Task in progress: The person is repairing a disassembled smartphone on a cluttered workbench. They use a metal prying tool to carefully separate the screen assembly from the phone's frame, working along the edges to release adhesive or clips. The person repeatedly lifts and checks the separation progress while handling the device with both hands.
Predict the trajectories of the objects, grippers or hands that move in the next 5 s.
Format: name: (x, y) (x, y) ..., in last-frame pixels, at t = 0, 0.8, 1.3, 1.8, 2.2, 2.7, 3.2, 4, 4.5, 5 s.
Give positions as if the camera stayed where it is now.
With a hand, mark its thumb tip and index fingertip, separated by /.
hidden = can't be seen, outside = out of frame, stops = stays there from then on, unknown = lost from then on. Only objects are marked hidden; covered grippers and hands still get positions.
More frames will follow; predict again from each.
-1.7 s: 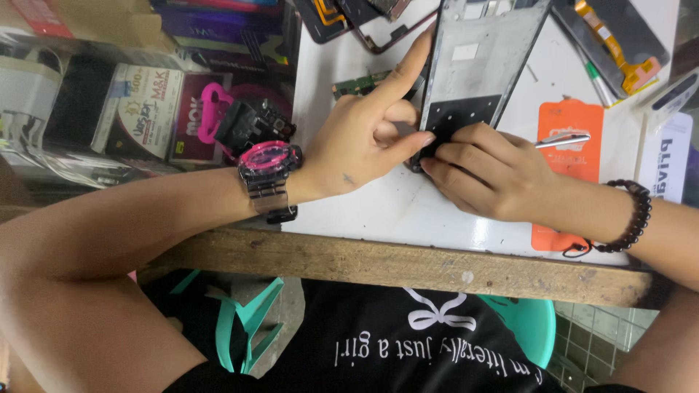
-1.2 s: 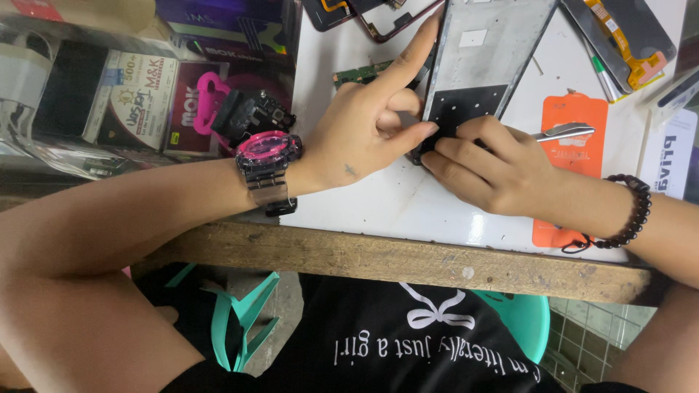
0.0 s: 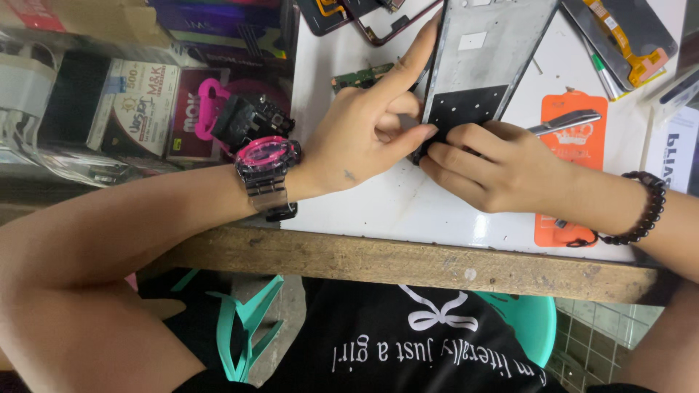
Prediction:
gray and black phone frame: (477, 61) (480, 65) (480, 67) (484, 71) (493, 101) (465, 126) (495, 109) (488, 129) (467, 139) (445, 133)
silver metal prying tool: (546, 128) (548, 107) (554, 103) (579, 90) (633, 59) (577, 54) hidden hidden hidden (487, 124)
left hand: (425, 134)/(426, 24) (422, 130)/(421, 28) (420, 131)/(423, 32) (421, 135)/(425, 36) (426, 123)/(476, 27) (423, 144)/(471, 63) (379, 155)/(428, 64) (389, 125)/(409, 108) (386, 180)/(425, 82) (388, 173)/(421, 71)
right hand: (449, 160)/(425, 152) (459, 152)/(428, 150) (463, 154)/(434, 152) (480, 159)/(446, 154) (561, 91)/(586, 74) (522, 96)/(514, 63) (557, 118)/(549, 100) (583, 124)/(574, 115) (536, 103)/(523, 98) (480, 134)/(471, 110)

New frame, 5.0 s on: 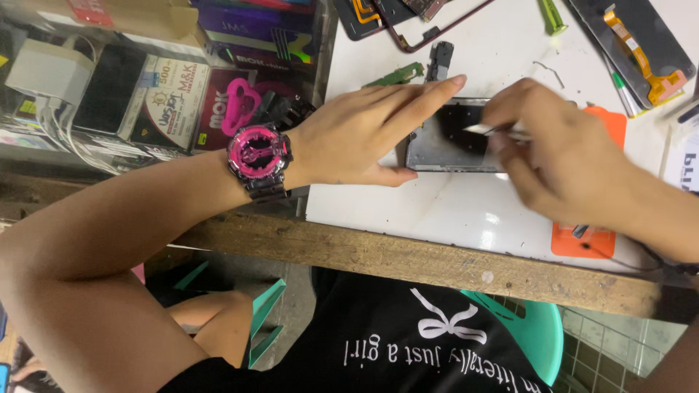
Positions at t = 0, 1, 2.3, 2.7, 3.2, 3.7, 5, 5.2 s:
gray and black phone frame: (472, 140) (510, 114) (508, 114) (508, 110) (504, 109) (490, 109) (474, 148) (479, 134)
silver metal prying tool: (513, 134) (549, 134) (556, 123) (555, 113) (561, 100) (560, 98) (622, 82) (553, 83)
left hand: (410, 177)/(453, 78) (411, 172)/(449, 99) (412, 166)/(450, 128) (409, 152)/(447, 128) (412, 156)/(448, 131) (404, 164)/(446, 125) (419, 165)/(452, 122) (412, 146)/(452, 117)
right hand: (505, 143)/(498, 120) (429, 158)/(424, 150) (448, 164)/(421, 160) (457, 165)/(424, 163) (474, 163)/(437, 158) (467, 165)/(437, 161) (483, 139)/(471, 131) (492, 123)/(511, 64)

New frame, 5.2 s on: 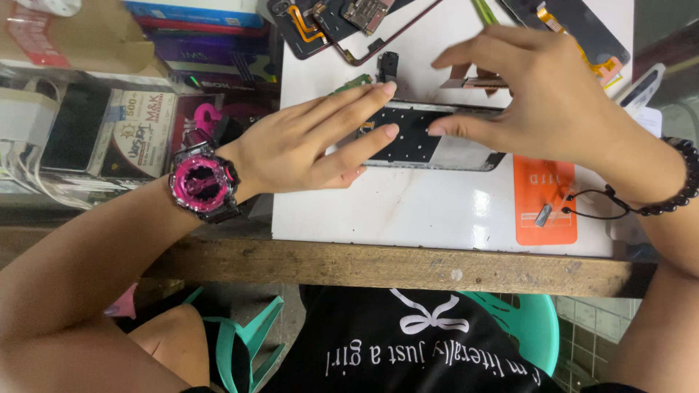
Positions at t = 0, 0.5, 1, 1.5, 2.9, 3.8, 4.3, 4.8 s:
gray and black phone frame: (426, 140) (410, 75) (412, 122) (424, 140) (409, 136) (416, 97) (414, 130) (434, 110)
silver metal prying tool: (489, 83) (479, 63) (497, 65) (492, 113) (565, 101) (549, 114) (559, 122) (526, 146)
left hand: (365, 156)/(394, 127) (359, 124)/(359, 80) (381, 131)/(387, 70) (391, 205)/(404, 81) (387, 194)/(390, 86) (386, 189)/(386, 82) (381, 193)/(385, 89) (381, 193)/(384, 79)
right hand: (437, 127)/(448, 67) (433, 79)/(453, 72) (502, 61)/(514, 40) (472, 119)/(427, 110) (421, 103)/(396, 102) (421, 118)/(386, 112) (432, 113)/(393, 106) (410, 147)/(378, 146)

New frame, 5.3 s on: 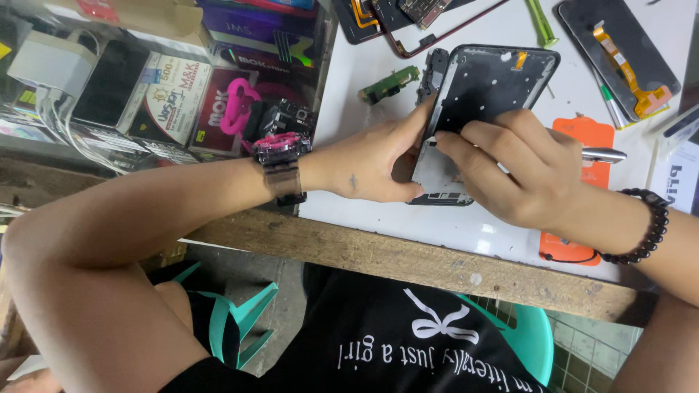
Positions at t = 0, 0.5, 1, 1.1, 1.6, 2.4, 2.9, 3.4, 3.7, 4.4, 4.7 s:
silver metal prying tool: (588, 154) (571, 163) (572, 160) (571, 160) (548, 169) (537, 165) (546, 163) (544, 156) (539, 158) (541, 159) (535, 162)
left hand: (415, 193)/(436, 87) (414, 194)/(436, 88) (428, 165)/(451, 86) (429, 150)/(449, 84) (438, 144)/(453, 73) (441, 141)/(458, 84) (437, 143)/(459, 92) (437, 145)/(459, 95) (435, 147)/(456, 96) (438, 148)/(459, 101) (442, 145)/(460, 90)
right hand: (476, 149)/(448, 130) (460, 163)/(426, 151) (454, 162)/(439, 150) (453, 161)/(437, 152) (442, 174)/(424, 167) (444, 181)/(425, 178) (446, 177)/(428, 170) (445, 183)/(425, 179) (445, 180)/(425, 181) stops

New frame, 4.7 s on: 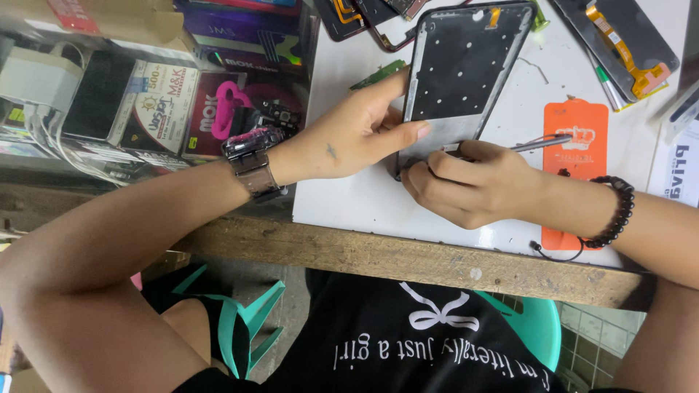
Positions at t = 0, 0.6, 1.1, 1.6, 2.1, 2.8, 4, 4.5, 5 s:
silver metal prying tool: (524, 146) (523, 132) (524, 116) (539, 108) (573, 104) (538, 128) (531, 119) (533, 123) (530, 129)
left hand: (427, 135)/(443, 76) (424, 134)/(438, 92) (422, 136)/(440, 79) (418, 132)/(437, 76) (422, 133)/(439, 79) (419, 130)/(437, 80) (417, 128)/(434, 78) stops
right hand: (431, 168)/(409, 169) (434, 162)/(412, 166) (446, 175)/(422, 170) (449, 173)/(429, 166) (477, 172)/(461, 167) (436, 156)/(413, 151) (436, 156)/(408, 156) (438, 159)/(414, 156) (437, 163)/(411, 160)

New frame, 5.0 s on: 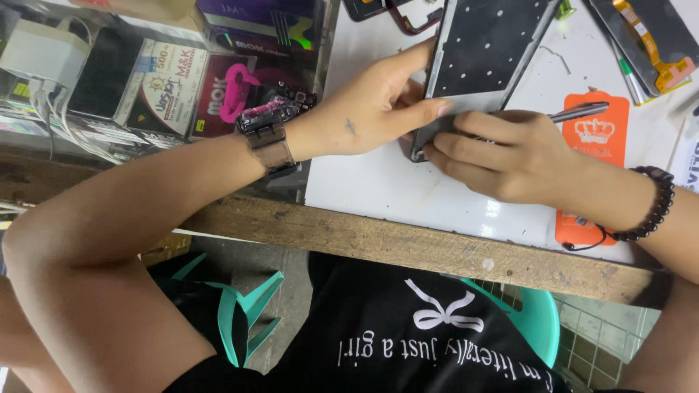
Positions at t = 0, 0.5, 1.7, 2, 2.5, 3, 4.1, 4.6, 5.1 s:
left hand: (443, 110)/(461, 57) (443, 112)/(462, 60) (440, 109)/(458, 57) (441, 110)/(459, 60) (438, 110)/(456, 60) (438, 110)/(455, 65) (443, 102)/(455, 36) (439, 108)/(458, 51) (441, 107)/(459, 53)
right hand: (457, 151)/(431, 147) (455, 149)/(429, 149) (459, 146)/(438, 142) (462, 148)/(437, 142) (455, 146)/(434, 140) (457, 144)/(435, 139) (448, 142)/(434, 139) (449, 143)/(429, 139) (445, 134)/(431, 130)

